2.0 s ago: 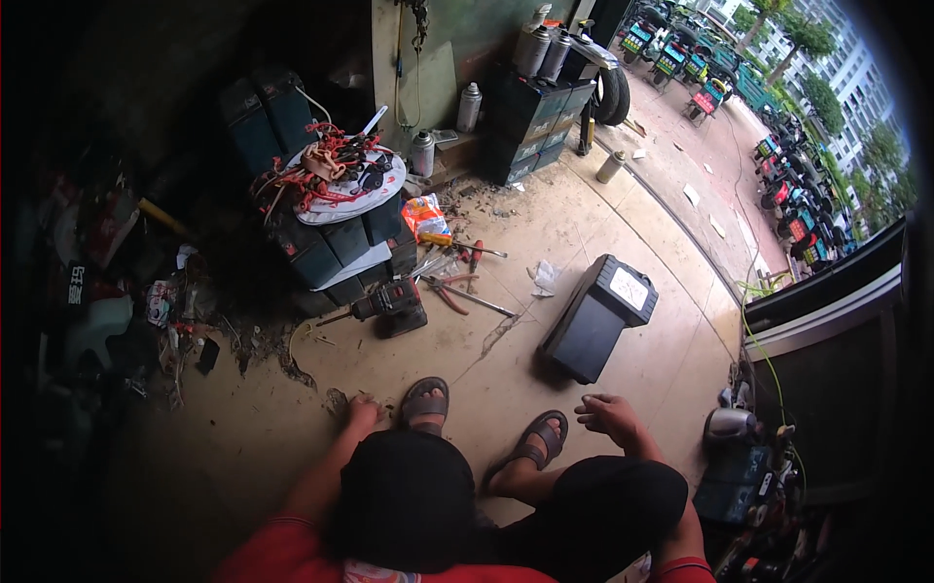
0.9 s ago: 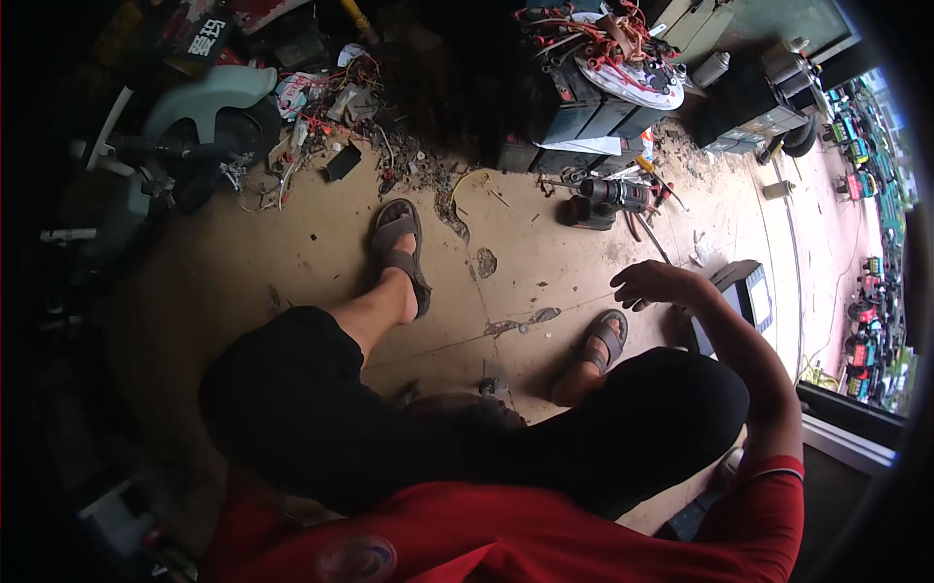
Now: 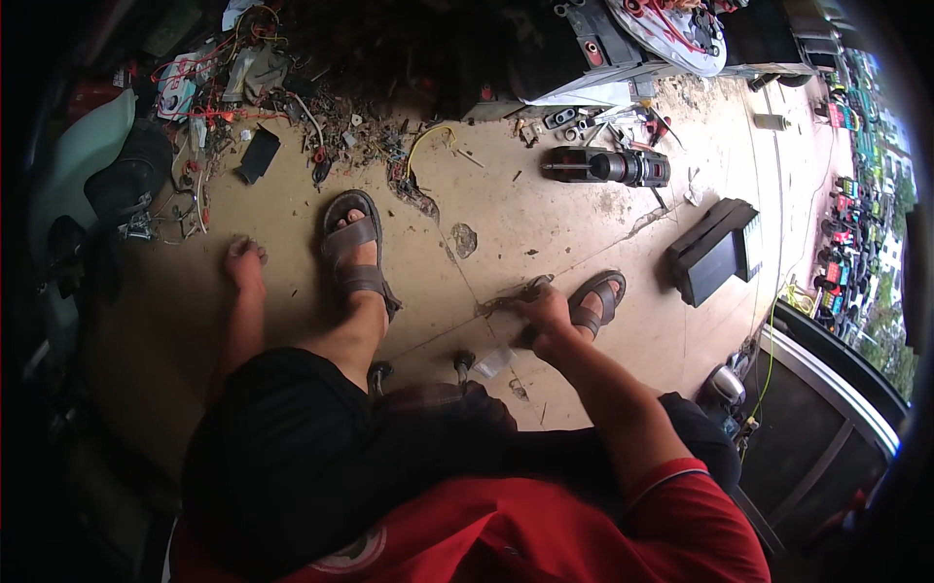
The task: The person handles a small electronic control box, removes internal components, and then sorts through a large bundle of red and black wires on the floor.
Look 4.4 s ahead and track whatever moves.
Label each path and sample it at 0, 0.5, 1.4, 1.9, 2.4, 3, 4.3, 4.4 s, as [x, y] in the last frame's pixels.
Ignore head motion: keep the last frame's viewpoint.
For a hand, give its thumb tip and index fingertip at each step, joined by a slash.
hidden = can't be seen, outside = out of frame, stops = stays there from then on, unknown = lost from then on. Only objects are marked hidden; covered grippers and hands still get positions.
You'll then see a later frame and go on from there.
left hand: [253, 242]/[248, 237] [266, 221]/[261, 215] [298, 211]/[296, 200] [343, 207]/[343, 197] [374, 205]/[372, 193] [344, 121]/[357, 104] [351, 208]/[346, 212] [349, 198]/[348, 200]
right hand: [517, 300]/[535, 293] [491, 233]/[506, 224] [482, 175]/[530, 150] [439, 159]/[475, 134] [422, 147]/[448, 130] [389, 89]/[392, 80] [416, 182]/[415, 175] [412, 191]/[410, 186]

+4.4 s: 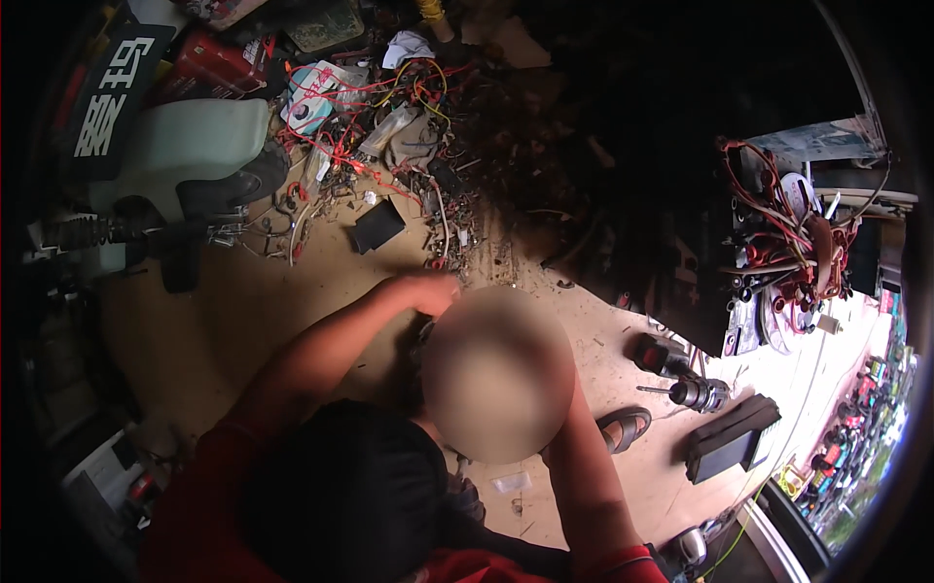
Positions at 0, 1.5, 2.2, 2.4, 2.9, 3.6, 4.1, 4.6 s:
thick black cable: hidden hidden hidden [543, 230] [571, 250] [542, 247] [544, 275] [537, 271]
left hand: [455, 306]/[452, 306] [428, 298]/[413, 297] [332, 228]/[302, 226] [339, 218]/[311, 218] [334, 179]/[306, 173] [337, 243]/[334, 225] [283, 236]/[286, 214] [287, 248]/[282, 242]
right hand: [515, 328]/[514, 319] [540, 266]/[560, 255] [538, 230]/[548, 219] [510, 270]/[513, 259] [539, 300]/[543, 284] [527, 310]/[526, 296] [534, 337]/[541, 319] [514, 330]/[520, 313]

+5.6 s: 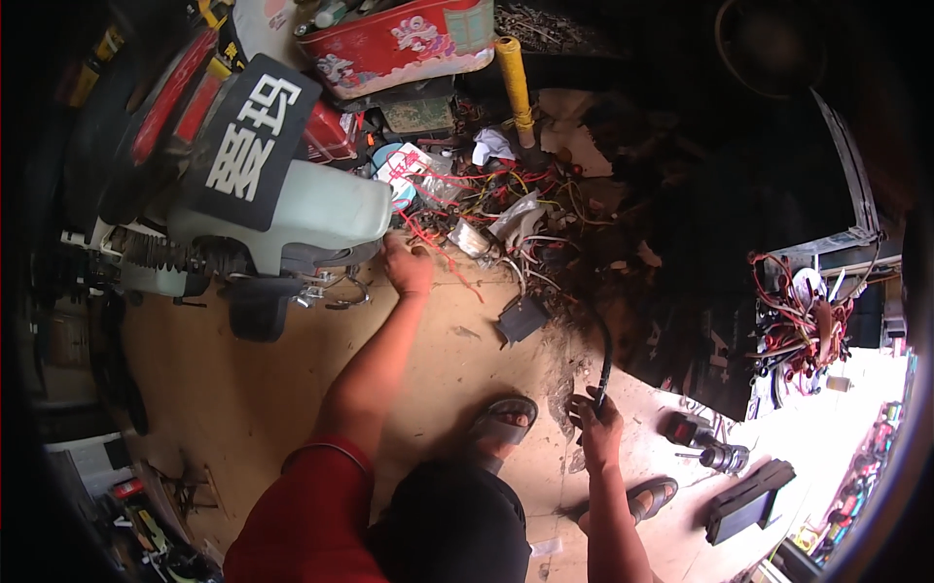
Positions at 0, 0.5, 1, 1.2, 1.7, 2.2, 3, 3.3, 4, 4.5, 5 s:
yellow-handled tool: [515, 87] [515, 87] [515, 87] [515, 87] [515, 87] [515, 87] [515, 87] [515, 87] [515, 87] [565, 95] [709, 66]
light blue oval plastic cover: [390, 160] [390, 160] [390, 160] [390, 160] [475, 230] [502, 226] [641, 191] stops
white plate with red characters: [407, 172] [407, 172] [407, 172] [407, 172] [451, 213] [512, 230] [610, 274] stops
thick black cable: [606, 354] [625, 352] [628, 338] [616, 336] [606, 334] [612, 335] [626, 345] [657, 323] hidden hidden hidden
tangle of red and yellow scrap wires: [489, 211] [512, 207] [557, 210] [532, 219] [554, 206] [554, 206] [554, 206] [582, 214] [583, 193] [597, 207] [597, 207]
left hand: [426, 240]/[410, 234] [479, 212]/[460, 193] [556, 218]/[550, 187] [497, 264]/[501, 238] [464, 225]/[451, 213] [498, 230]/[487, 211] [426, 230]/[405, 223] [520, 224]/[496, 206] [493, 145]/[496, 146] [573, 131]/[558, 125] [690, 96]/[673, 72]
right hand: [584, 402]/[588, 389] [597, 389]/[591, 383] [612, 354]/[611, 347] [605, 354]/[605, 348] [585, 371]/[587, 358] [584, 376]/[586, 365] [611, 365]/[614, 353] [612, 312]/[610, 304] [618, 310]/[627, 291] [595, 408]/[604, 389] [593, 409]/[600, 392]

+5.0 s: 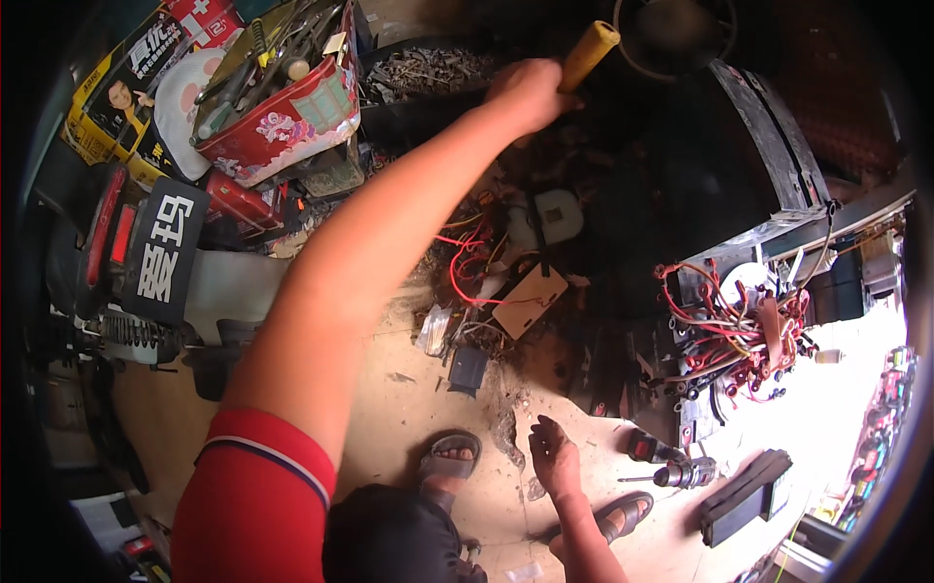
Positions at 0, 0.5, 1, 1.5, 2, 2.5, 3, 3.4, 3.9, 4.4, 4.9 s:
bundle of red and black battery cables: [741, 329] [741, 329] [741, 329] [741, 329] [741, 329] [741, 329] [741, 329] [738, 285] [811, 249] [786, 561] outside
yellow-handled tool: [581, 64] [575, 152] [585, 152] [585, 152] [585, 152] hidden hidden hidden hidden hidden hidden
tangle of red and yellow scrap wires: [470, 255] [470, 255] [470, 255] [470, 255] [469, 243] hidden hidden hidden hidden hidden [427, 312]
left hand: [570, 103]/[550, 82] [535, 182]/[537, 147] [502, 344]/[516, 325] [529, 272]/[536, 246] [457, 186]/[446, 175] [513, 293]/[502, 215] [715, 421]/[725, 345] [734, 332]/[733, 256] [801, 289]/[795, 231] [782, 580]/[821, 527] outside
right hand: [532, 438]/[538, 420] [523, 441]/[530, 423] [518, 429]/[524, 414] [524, 441]/[530, 427] [521, 450]/[526, 431] [599, 534]/[608, 504] outside outside outside outside/[778, 533] outside

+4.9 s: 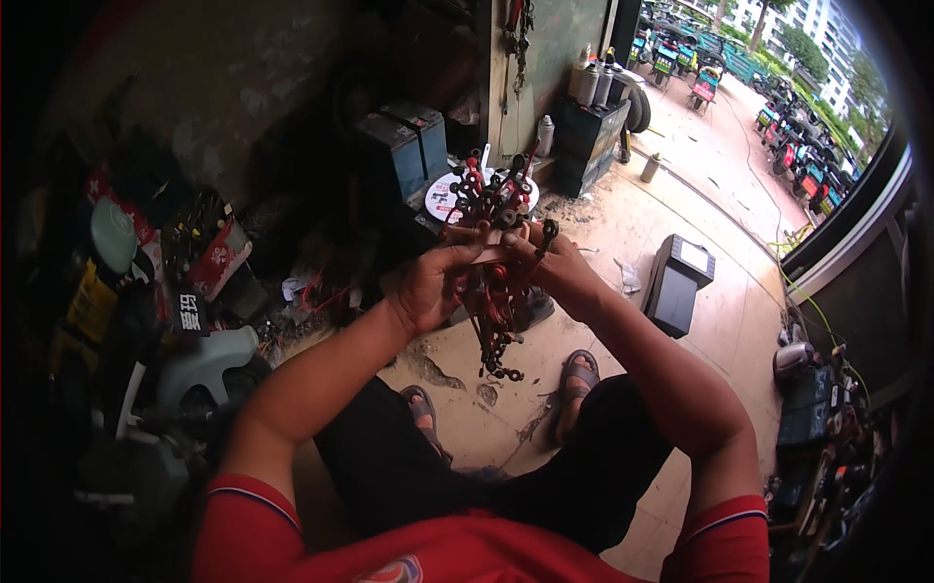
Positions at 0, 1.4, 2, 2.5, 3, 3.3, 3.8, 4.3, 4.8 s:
bundle of red and black battery cables: [493, 262] [510, 249] [504, 258] [502, 259] [503, 259] [505, 259] [511, 263] [517, 269] [523, 257]
left hand: [480, 247]/[497, 231] [523, 256]/[533, 234] [508, 237]/[526, 239] [504, 235]/[518, 236] [521, 272]/[515, 241] [529, 269]/[516, 232] [533, 288]/[516, 241] [544, 293]/[549, 271] [518, 278]/[500, 245]
right hand: [510, 236]/[498, 249] [539, 246]/[550, 238] [537, 246]/[539, 232] [542, 237]/[536, 243] [536, 264]/[542, 256] [538, 263]/[543, 256] [537, 251]/[538, 230] [533, 245]/[539, 240] [547, 226]/[556, 220]

